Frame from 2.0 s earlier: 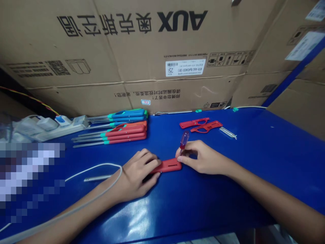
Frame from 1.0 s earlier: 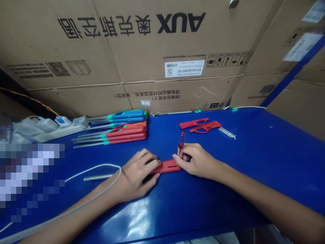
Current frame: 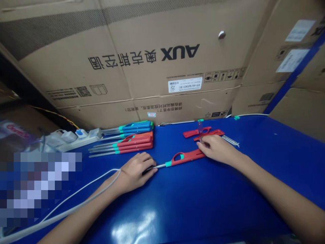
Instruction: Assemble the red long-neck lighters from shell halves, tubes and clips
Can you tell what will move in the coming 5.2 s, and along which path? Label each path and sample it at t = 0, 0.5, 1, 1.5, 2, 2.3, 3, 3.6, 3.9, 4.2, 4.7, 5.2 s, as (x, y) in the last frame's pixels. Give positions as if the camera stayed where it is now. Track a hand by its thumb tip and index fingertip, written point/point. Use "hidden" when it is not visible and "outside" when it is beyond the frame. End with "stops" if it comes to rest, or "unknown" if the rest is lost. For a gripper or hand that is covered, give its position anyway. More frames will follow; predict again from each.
screwdriver with clear purple handle: (201, 129) (202, 130) (205, 128) (207, 128) (208, 129) (208, 129) (207, 129) (207, 129) (206, 130) (206, 130) (202, 132) (202, 133)
red long-neck lighter: (186, 157) (170, 160) (174, 163) (173, 166) (136, 133) (134, 132) (134, 136) (134, 136) (134, 137) (137, 138) (138, 138) (140, 135)
red long-neck lighter: (134, 142) (134, 142) (134, 142) (134, 142) (134, 142) (134, 142) (134, 142) (134, 143) (135, 151) (135, 162) stops
left hand: (156, 169)/(157, 168) (148, 162)/(151, 165) (148, 159)/(150, 164) (147, 162)/(152, 163) (112, 137)/(116, 138) (108, 138)/(111, 139) (111, 139)/(115, 139) (115, 141)/(120, 140) (118, 140)/(121, 139) (138, 154)/(133, 148) (138, 152)/(137, 141) (141, 152)/(139, 135)
right hand: (199, 144)/(208, 149) (191, 144)/(200, 153) (192, 142)/(200, 150) (193, 141)/(200, 150) (193, 141)/(201, 151) (193, 142)/(200, 151) (192, 142)/(200, 151) (192, 143)/(199, 152) (192, 143)/(199, 152) (191, 144)/(199, 153) (189, 147)/(197, 155) (189, 148)/(195, 156)

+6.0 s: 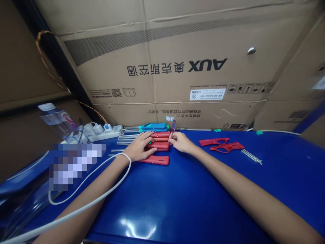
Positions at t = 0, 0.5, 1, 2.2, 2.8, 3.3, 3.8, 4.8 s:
screwdriver with clear purple handle: (173, 128) (176, 130) hidden (177, 139) stops
red long-neck lighter: (151, 160) (151, 160) (151, 160) (151, 160) (151, 160) (151, 159) (155, 152) (155, 140)
left hand: (156, 149)/(155, 143) (155, 148)/(154, 142) (153, 148)/(153, 142) (149, 147)/(149, 146) (152, 147)/(151, 146) (148, 164)/(147, 157) (150, 156)/(151, 153) (151, 146)/(151, 141)

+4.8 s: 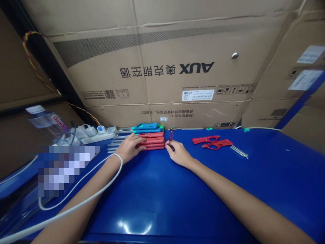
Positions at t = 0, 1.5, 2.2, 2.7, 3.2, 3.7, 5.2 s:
screwdriver with clear purple handle: (171, 138) (171, 138) (171, 138) (171, 138) (173, 136) (220, 132) (223, 154)
crimson lighter shell half: (205, 140) (205, 140) (205, 140) (205, 140) (205, 140) (205, 140) (184, 154)
red lighter shell half: (219, 144) (219, 144) (219, 144) (219, 144) (219, 144) (219, 144) (192, 161)
left hand: (145, 146)/(146, 141) (144, 149)/(146, 142) (141, 147)/(141, 142) (142, 147)/(143, 142) (145, 147)/(144, 140) (167, 166)/(171, 161) (174, 177)/(180, 170)
right hand: (167, 146)/(165, 148) (167, 146)/(165, 148) (167, 146)/(165, 149) (167, 146)/(165, 149) (168, 144)/(166, 148) (211, 129)/(208, 131) (206, 145)/(207, 149)

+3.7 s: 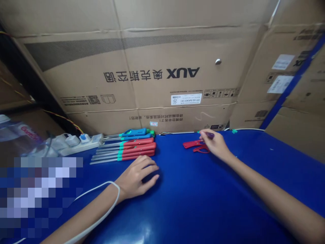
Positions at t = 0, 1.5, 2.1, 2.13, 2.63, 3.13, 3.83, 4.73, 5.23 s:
screwdriver with clear purple handle: (209, 136) (212, 159) (186, 140) (188, 138) (225, 130) (233, 132) (190, 179) (198, 175) (193, 184)
crimson lighter shell half: (193, 144) (174, 161) (172, 163) stops
red lighter shell half: (204, 149) (180, 170) (175, 170) (175, 170) (179, 169) (176, 173) (170, 180) (171, 171) (171, 173)
green plastic trigger clip: (235, 131) (235, 131) (235, 131) (235, 131) (229, 131) (223, 131) (170, 183) (169, 183) (169, 181)
left hand: (156, 176)/(160, 170) (164, 188)/(170, 179) (159, 188)/(168, 181) (159, 188)/(168, 182) (159, 186)/(168, 180) (160, 186)/(168, 180) (163, 186)/(167, 182) (163, 187)/(167, 180) (163, 186)/(169, 178)
right hand: (200, 133)/(197, 135) (196, 150)/(197, 154) (182, 134)/(186, 138) (184, 134)/(188, 137) (226, 130)/(226, 131) (223, 131)/(233, 131) (171, 177)/(186, 172) (173, 172)/(185, 174) (169, 184)/(184, 176)

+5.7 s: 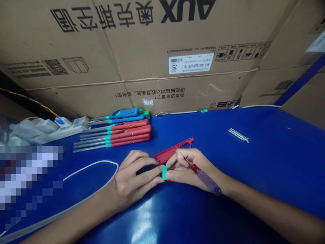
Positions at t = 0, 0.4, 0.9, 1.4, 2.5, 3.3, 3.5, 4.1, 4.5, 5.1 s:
screwdriver with clear purple handle: (204, 178) (200, 178) (199, 175) (202, 175) (200, 177) (195, 184) (194, 184) (190, 186) (187, 194) (208, 151)
red lighter shell half: (169, 175) (169, 179) (174, 177) (176, 175) (177, 175) (178, 175) (178, 176) (178, 176) (173, 177) (174, 174)
green plastic trigger clip: (165, 173) (162, 173) (165, 170) (170, 169) (170, 169) (172, 170) (172, 170) (173, 171) (166, 175) (164, 175)
left hand: (159, 177)/(166, 170) (161, 179)/(165, 169) (158, 172)/(162, 170) (162, 178)/(165, 168) (162, 178)/(164, 168) (163, 178)/(166, 167) (163, 178)/(167, 168) (162, 178)/(167, 170) (164, 185)/(162, 175) (161, 183)/(159, 176)
right hand: (167, 186)/(188, 168) (165, 181)/(188, 167) (169, 173)/(189, 163) (174, 172)/(194, 162) (177, 170)/(193, 164) (184, 172)/(193, 166) (185, 173)/(193, 166) (184, 174)/(193, 169) (179, 177)/(189, 177) (182, 145)/(182, 168)

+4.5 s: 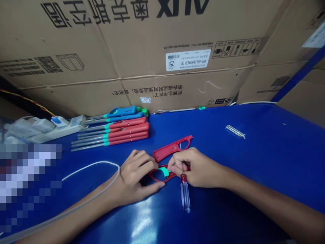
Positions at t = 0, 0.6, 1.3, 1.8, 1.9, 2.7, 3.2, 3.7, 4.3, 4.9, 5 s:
screwdriver with clear purple handle: (184, 189) (205, 147) (198, 153) (195, 157) (195, 157) (196, 156) (197, 158) (197, 159) (210, 149) (204, 142) (204, 142)
right hand: (177, 173)/(186, 173) (179, 142)/(180, 164) (168, 159)/(180, 167) (166, 165)/(176, 170) (167, 166)/(176, 170) (167, 161)/(177, 168) (166, 166)/(177, 170) (166, 168)/(175, 171) (173, 149)/(180, 154) (201, 127)/(192, 127) (193, 121)/(186, 120)

